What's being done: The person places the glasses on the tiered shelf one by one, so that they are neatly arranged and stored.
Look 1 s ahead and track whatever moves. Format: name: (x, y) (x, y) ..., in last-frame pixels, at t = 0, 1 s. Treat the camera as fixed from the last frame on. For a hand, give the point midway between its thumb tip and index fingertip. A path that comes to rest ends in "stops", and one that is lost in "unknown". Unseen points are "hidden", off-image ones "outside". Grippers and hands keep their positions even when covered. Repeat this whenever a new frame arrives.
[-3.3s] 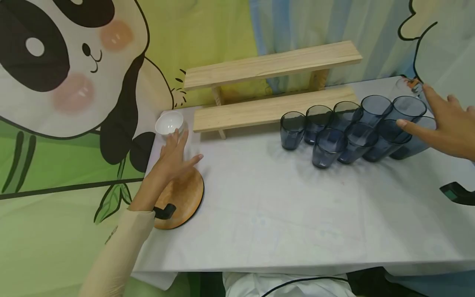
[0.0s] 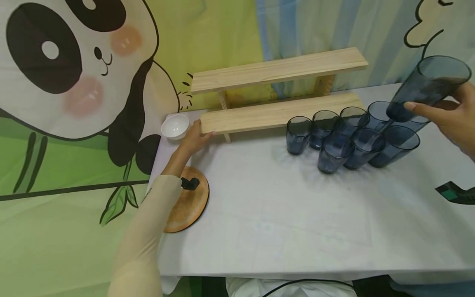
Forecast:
tall blue translucent glass: (427, 87) (307, 77)
right hand: (418, 89) (301, 77)

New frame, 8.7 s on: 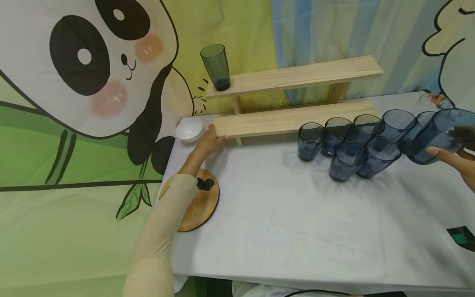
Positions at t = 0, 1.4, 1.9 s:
tall blue translucent glass: hidden (322, 65) (281, 59)

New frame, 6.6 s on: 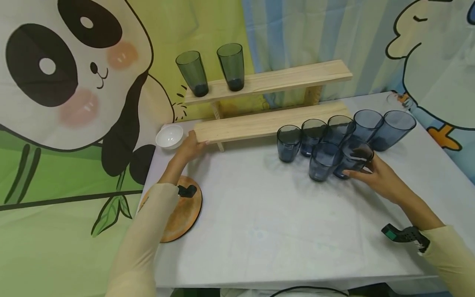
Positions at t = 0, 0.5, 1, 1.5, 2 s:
tall blue translucent glass: (353, 159) (370, 161) (384, 107) (316, 72) (279, 61)
right hand: (349, 159) (367, 160) (381, 109) (313, 74) (277, 57)

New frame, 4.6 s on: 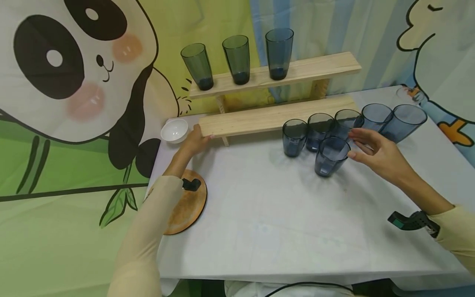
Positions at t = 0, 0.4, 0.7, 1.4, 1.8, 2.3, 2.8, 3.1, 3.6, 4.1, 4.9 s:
tall blue translucent glass: (331, 156) (331, 156) (332, 156) (332, 156) (331, 159) (340, 151) (353, 110) (357, 87) (337, 61) (321, 47) (314, 49)

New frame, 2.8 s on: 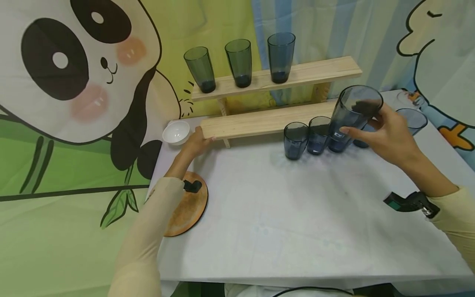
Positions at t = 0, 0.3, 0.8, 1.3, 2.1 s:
tall blue translucent glass: (354, 113) (358, 91) (338, 64) (323, 51) (315, 52)
right hand: (348, 117) (352, 91) (331, 67) (319, 49) (313, 48)

